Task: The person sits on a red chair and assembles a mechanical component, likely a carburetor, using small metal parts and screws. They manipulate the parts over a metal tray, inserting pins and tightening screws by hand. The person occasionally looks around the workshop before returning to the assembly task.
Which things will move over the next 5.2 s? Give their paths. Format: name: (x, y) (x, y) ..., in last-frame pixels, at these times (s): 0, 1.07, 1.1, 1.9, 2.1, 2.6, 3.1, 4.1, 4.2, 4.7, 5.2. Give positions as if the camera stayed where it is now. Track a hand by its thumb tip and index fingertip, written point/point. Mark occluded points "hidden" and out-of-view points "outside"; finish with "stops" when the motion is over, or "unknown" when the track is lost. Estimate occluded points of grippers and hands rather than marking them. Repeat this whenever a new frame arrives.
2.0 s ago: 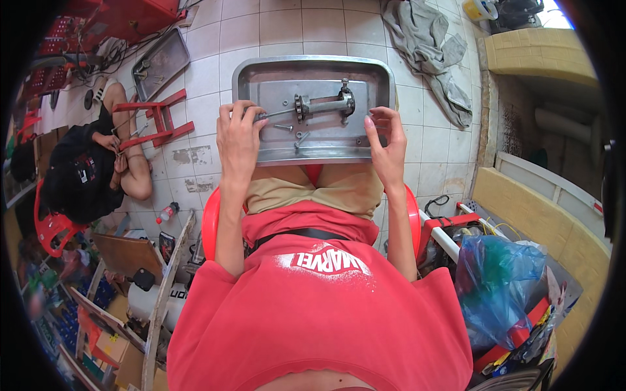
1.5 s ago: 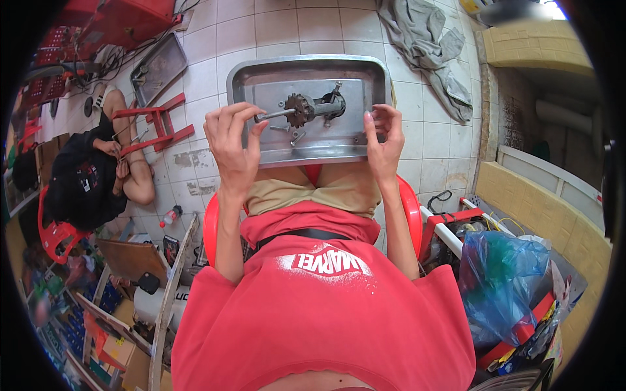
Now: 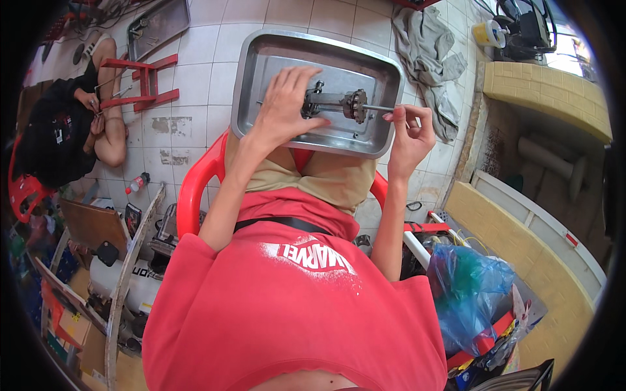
rectangular steel tray: (318, 93) (318, 93) (318, 93) (318, 93) (318, 93) (318, 93) (313, 95) (324, 101) (328, 100) (343, 61) outside
metal hub with sprocket and axle: (335, 104) (331, 109) (331, 109) (334, 115) (323, 112) (320, 107) (331, 108) stops
left hand: (325, 120)/(324, 73) (313, 131)/(312, 78) (312, 131)/(312, 77) (309, 135)/(313, 82) (305, 136)/(306, 82) (295, 107)/(280, 79) (256, 87)/(241, 84) (249, 96)/(241, 102) (251, 95)/(244, 101) (266, 62)/(261, 75) outside
right hand: (392, 108)/(398, 103) (387, 114)/(400, 125) (387, 116)/(400, 126) (384, 138)/(392, 142) (380, 131)/(385, 136) (383, 115)/(394, 109) (389, 102)/(394, 99) (395, 118)/(396, 118) (402, 121)/(402, 121) (411, 83)/(412, 86) (515, 7)/(505, 6)

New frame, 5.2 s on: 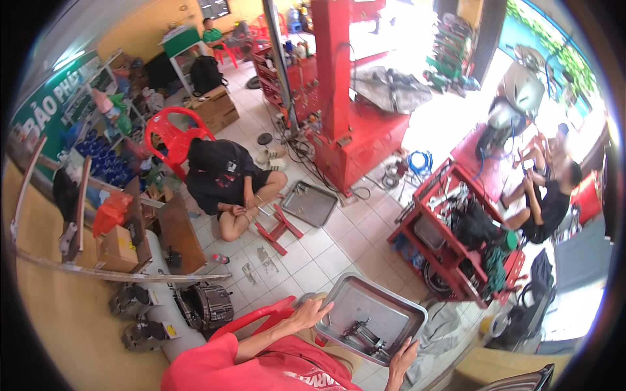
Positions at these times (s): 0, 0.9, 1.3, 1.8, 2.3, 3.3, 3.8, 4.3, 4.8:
rectangular steel tray: (371, 319) (343, 212) (357, 186) (365, 204) (373, 217) (388, 219) stops
left hand: (333, 305)/(327, 306) (296, 224)/(292, 241) (320, 205)/(318, 213) (347, 213)/(343, 220) (357, 225)/(356, 230) (351, 194)/(349, 194) (374, 130)/(371, 134) (312, 291)/(305, 295) (323, 331)/(319, 336)
right hand: (409, 340)/(415, 337) (383, 201)/(387, 202) (382, 175)/(385, 175) (383, 199)/(385, 199) (389, 212)/(393, 214) (361, 203)/(362, 207) (418, 230)/(417, 231) (431, 302)/(430, 302) (439, 315)/(436, 314)

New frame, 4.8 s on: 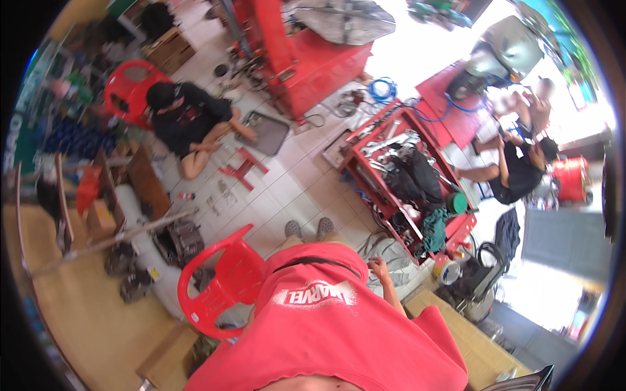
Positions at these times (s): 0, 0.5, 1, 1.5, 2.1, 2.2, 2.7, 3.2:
left hand: (255, 267)/(255, 269) (255, 284)/(259, 287) (251, 289)/(255, 294) (263, 250)/(265, 257) (256, 242)/(261, 239) (268, 243)/(269, 237) (291, 246)/(281, 236) (291, 249)/(277, 235)
right hand: (370, 261)/(369, 259) (371, 242)/(370, 241) (366, 242)/(365, 239) (306, 226)/(306, 224) (288, 242)/(289, 232) (288, 241)/(290, 232) (291, 230)/(296, 229) (295, 238)/(288, 235)

